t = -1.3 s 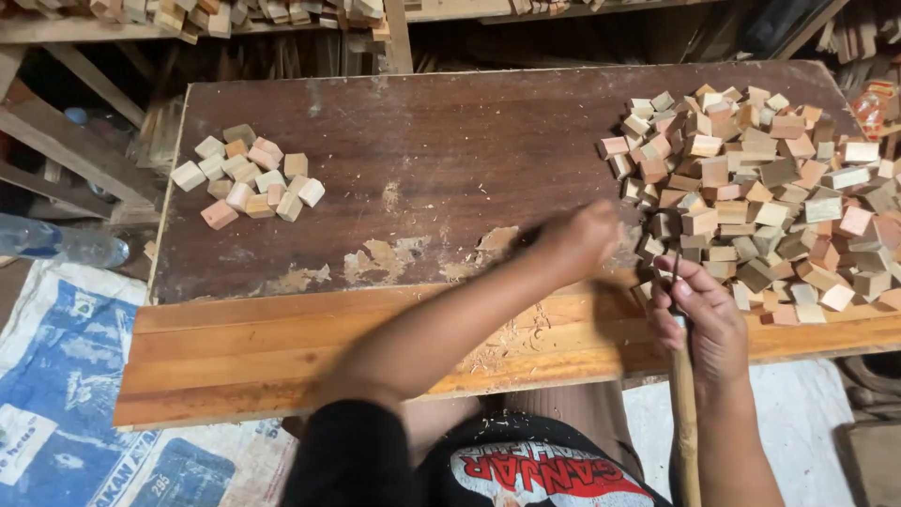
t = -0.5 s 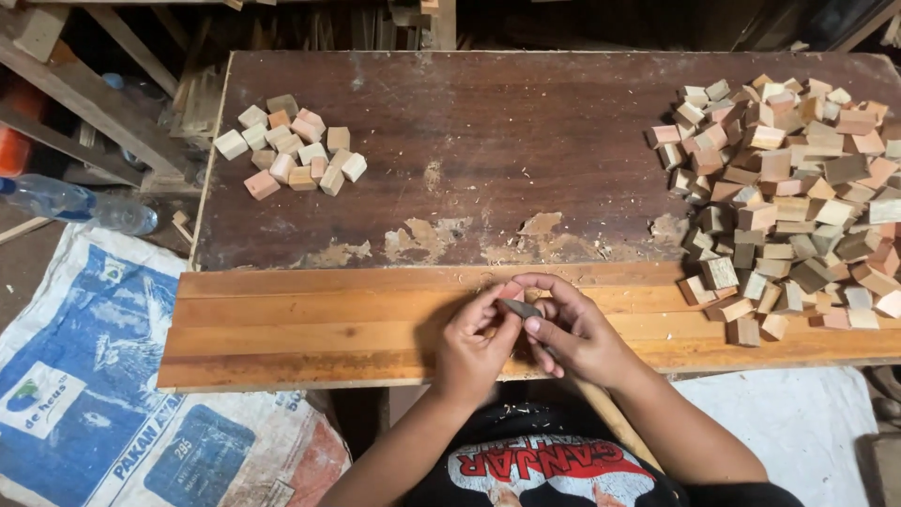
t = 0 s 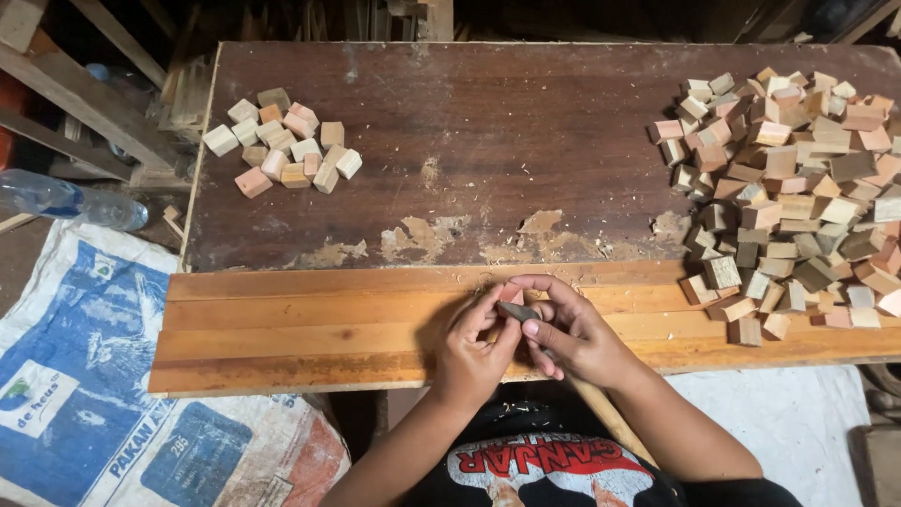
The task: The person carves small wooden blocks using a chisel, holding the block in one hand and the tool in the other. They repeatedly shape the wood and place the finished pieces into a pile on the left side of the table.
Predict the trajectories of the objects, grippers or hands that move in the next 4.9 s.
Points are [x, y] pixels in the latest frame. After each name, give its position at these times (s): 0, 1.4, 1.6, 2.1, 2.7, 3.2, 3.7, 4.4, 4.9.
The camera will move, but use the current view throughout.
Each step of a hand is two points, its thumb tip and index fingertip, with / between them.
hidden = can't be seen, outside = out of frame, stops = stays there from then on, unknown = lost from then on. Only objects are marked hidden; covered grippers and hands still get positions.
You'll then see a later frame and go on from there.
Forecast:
small pink wooden block: [511, 294] [512, 305] [515, 306] [517, 322] [516, 313] [512, 315] [510, 323] stops
left hand: [520, 318]/[508, 288] [514, 320]/[509, 289] [518, 324]/[510, 295] [528, 330]/[522, 309] [525, 326]/[518, 303] [516, 324]/[496, 294] [531, 345]/[506, 307] [528, 352]/[499, 323] [527, 350]/[499, 320]
right hand: [526, 328]/[511, 284] [551, 340]/[528, 295] [545, 340]/[521, 301] [550, 331]/[528, 307] [548, 343]/[522, 308] [559, 328]/[541, 304] [552, 350]/[527, 302] [543, 340]/[518, 317] [544, 345]/[517, 315]

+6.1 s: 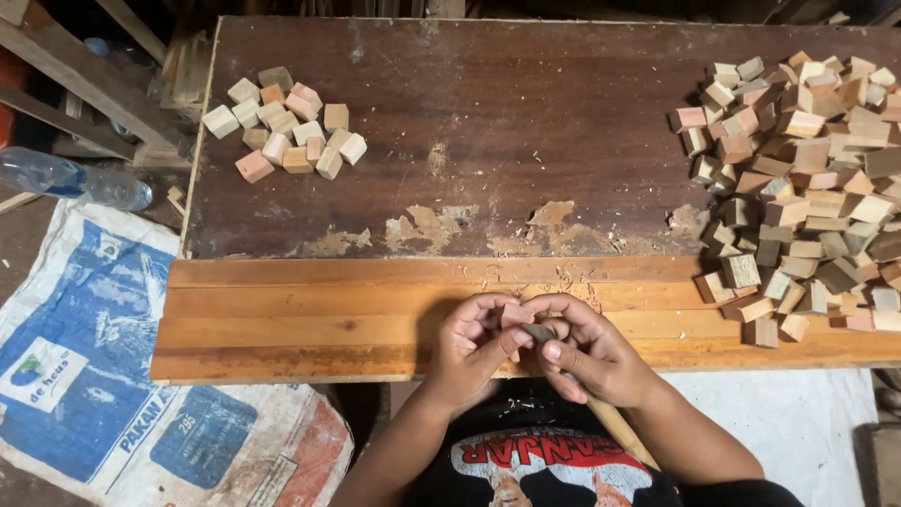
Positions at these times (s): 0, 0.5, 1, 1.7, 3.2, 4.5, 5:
long wooden-handled carving chisel: [600, 408] [607, 407] [615, 398] [603, 400] [601, 397] [597, 414] [596, 409]
small pink wooden block: [517, 315] [517, 320] [521, 323] [521, 296] [522, 302] [515, 312] [519, 310]
right hand: [546, 346]/[523, 309] [563, 344]/[539, 309] [575, 325]/[553, 293] [545, 334]/[530, 287] [554, 334]/[532, 304] [541, 348]/[518, 300] [543, 347]/[521, 297]

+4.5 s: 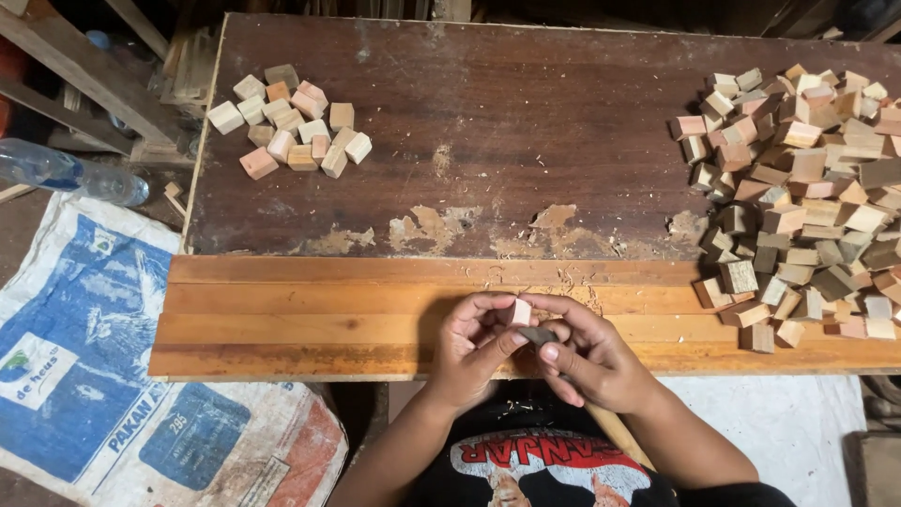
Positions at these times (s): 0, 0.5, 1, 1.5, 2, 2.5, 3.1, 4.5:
long wooden-handled carving chisel: [600, 414] [599, 410] [599, 397] [598, 400] [609, 396] [601, 331] [486, 255] [656, 423]
small pink wooden block: [518, 313] [522, 311] [521, 316] [519, 306] [519, 315] [413, 214] [332, 157] [343, 167]
left hand: [525, 333]/[511, 302] [527, 332]/[517, 301] [527, 338]/[515, 304] [504, 314]/[514, 292] [508, 320]/[521, 300] [410, 219]/[414, 219] [344, 177]/[326, 174] [572, 332]/[561, 311]
right hand: [544, 348]/[522, 301] [546, 348]/[525, 298] [552, 333]/[531, 306] [551, 334]/[528, 297] [573, 327]/[553, 296] [508, 221]/[491, 195] [391, 143]/[381, 123] [609, 346]/[598, 300]

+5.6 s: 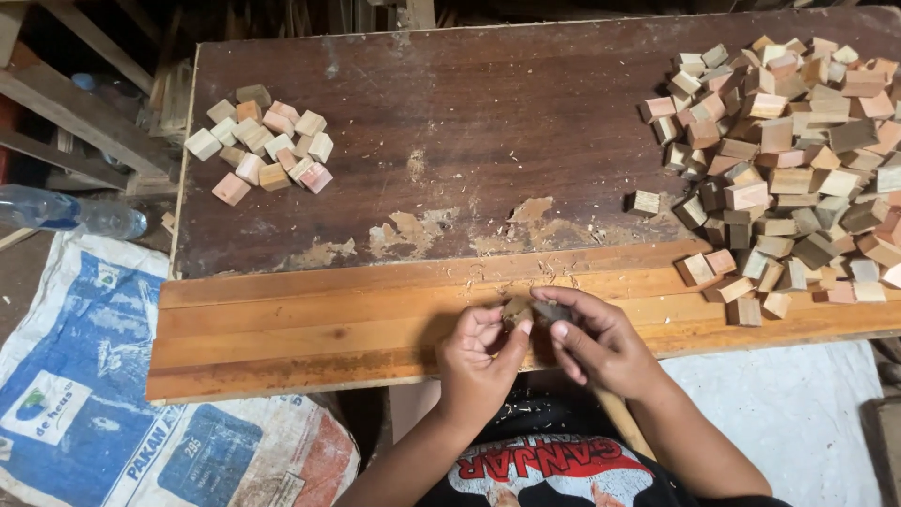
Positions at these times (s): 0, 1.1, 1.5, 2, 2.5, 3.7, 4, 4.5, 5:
long wooden-handled carving chisel: [610, 400] [613, 380] [603, 404] [603, 404] [602, 394] [599, 390] [600, 396] [596, 397] [593, 392]
small olive-brown wooden block: [517, 311] [523, 322] [524, 314] [525, 314] [517, 308] [539, 348] [511, 308] stops
left hand: [529, 331]/[514, 321] [529, 341]/[516, 327] [521, 335]/[518, 307] [523, 326]/[522, 296] [525, 326]/[518, 286] [535, 347]/[516, 312] [496, 313]/[510, 286] [505, 313]/[508, 293] [515, 331]/[511, 303]
right hand: [555, 331]/[535, 293] [567, 309]/[549, 278] [550, 346]/[529, 309] [555, 341]/[537, 308] [556, 329]/[534, 302] [552, 321]/[527, 303] [557, 335]/[536, 290] [544, 335]/[521, 295] [543, 338]/[518, 300]

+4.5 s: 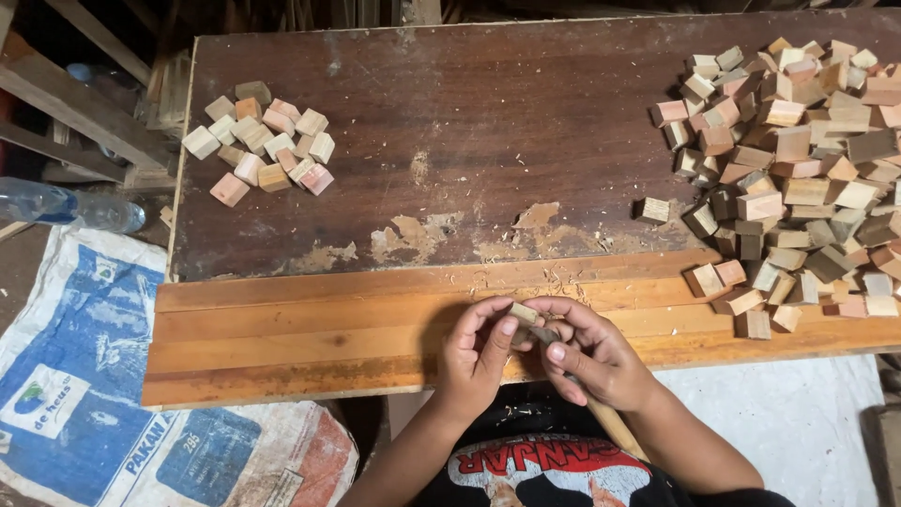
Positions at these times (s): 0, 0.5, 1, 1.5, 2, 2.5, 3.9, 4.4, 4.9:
small olive-brown wooden block: [522, 314] [523, 318] [519, 326] [520, 330] [521, 335] [506, 310] [507, 315] [506, 317] [509, 324]
left hand: [509, 321]/[512, 300] [519, 340]/[515, 311] [514, 342]/[514, 315] [516, 347]/[513, 316] [510, 351]/[518, 326] [514, 331]/[501, 300] [514, 341]/[505, 326] [513, 338]/[505, 325] [511, 343]/[504, 334]
right hand: [549, 346]/[526, 303] [548, 349]/[523, 309] [548, 350]/[526, 320] [557, 353]/[533, 311] [570, 328]/[546, 301] [560, 343]/[542, 300] [535, 346]/[517, 302] [545, 342]/[526, 298] [554, 318]/[532, 288]

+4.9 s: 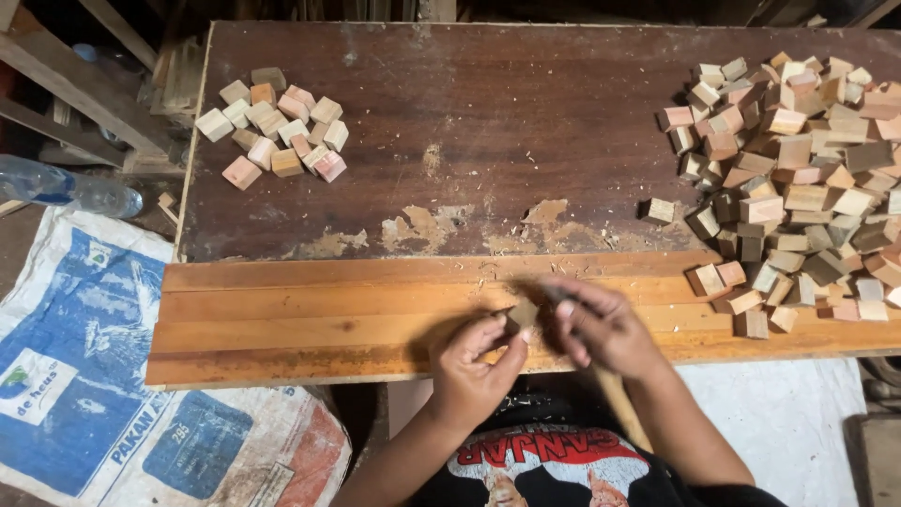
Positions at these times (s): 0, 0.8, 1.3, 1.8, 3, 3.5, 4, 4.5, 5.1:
long wooden-handled carving chisel: [612, 387] [605, 422] [613, 413] [605, 411] [604, 420] [617, 422] [608, 416] [607, 403] [599, 412]
small olive-brown wooden block: [521, 315] [527, 320] [526, 326] [521, 328] [526, 318] [525, 326] [533, 338] [534, 335] [522, 316]
left hand: [522, 334]/[515, 325] [526, 339]/[521, 312] [533, 345]/[528, 321] [539, 345]/[528, 317] [529, 344]/[513, 310] [538, 346]/[525, 308] [540, 356]/[527, 315] [535, 359]/[529, 317] [516, 331]/[518, 304]
right hand: [564, 312]/[543, 282] [552, 361]/[530, 313] [564, 349]/[540, 320] [559, 347]/[538, 322] [555, 359]/[534, 307] [564, 341]/[540, 308] [560, 352]/[539, 319] [564, 332]/[546, 307] [553, 351]/[530, 312]

